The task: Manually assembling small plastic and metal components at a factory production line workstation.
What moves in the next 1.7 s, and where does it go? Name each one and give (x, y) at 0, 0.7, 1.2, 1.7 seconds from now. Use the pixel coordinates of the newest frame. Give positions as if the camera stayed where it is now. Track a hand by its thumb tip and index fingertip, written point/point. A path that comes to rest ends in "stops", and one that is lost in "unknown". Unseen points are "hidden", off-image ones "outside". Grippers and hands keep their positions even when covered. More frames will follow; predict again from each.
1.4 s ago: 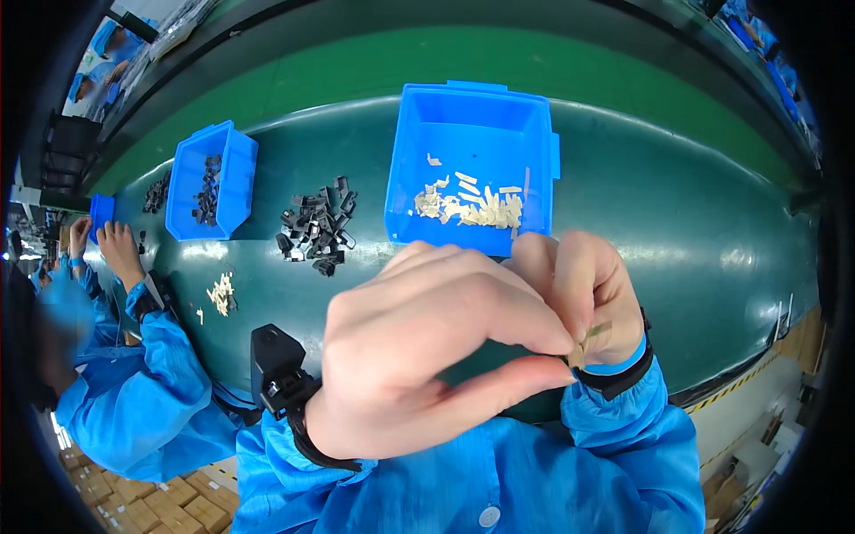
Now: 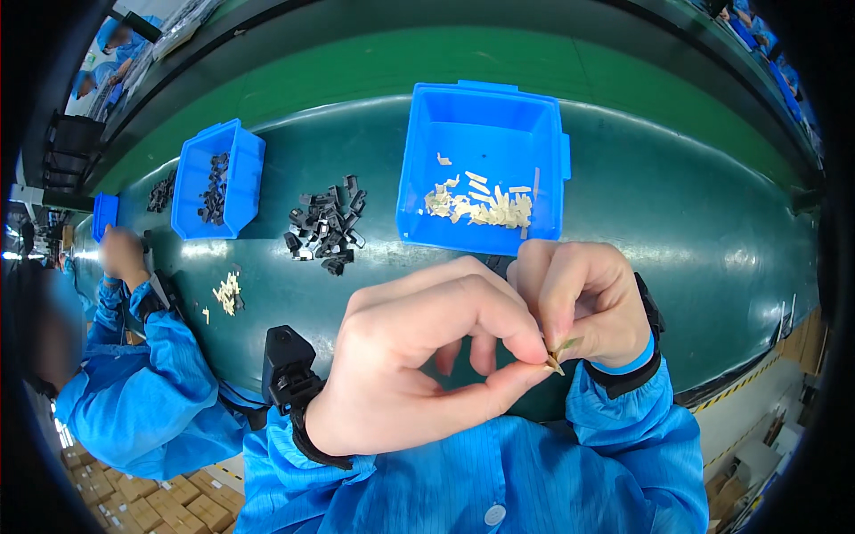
small black adhesive strip: (566, 346) (559, 352) (570, 278) (581, 227)
left hand: (525, 372)/(527, 350) (524, 384)/(515, 364) (458, 242)/(447, 235) (416, 177)/(417, 166)
right hand: (558, 362)/(562, 333) (549, 369)/(549, 341) (553, 296)/(560, 276) (580, 230)/(586, 227)

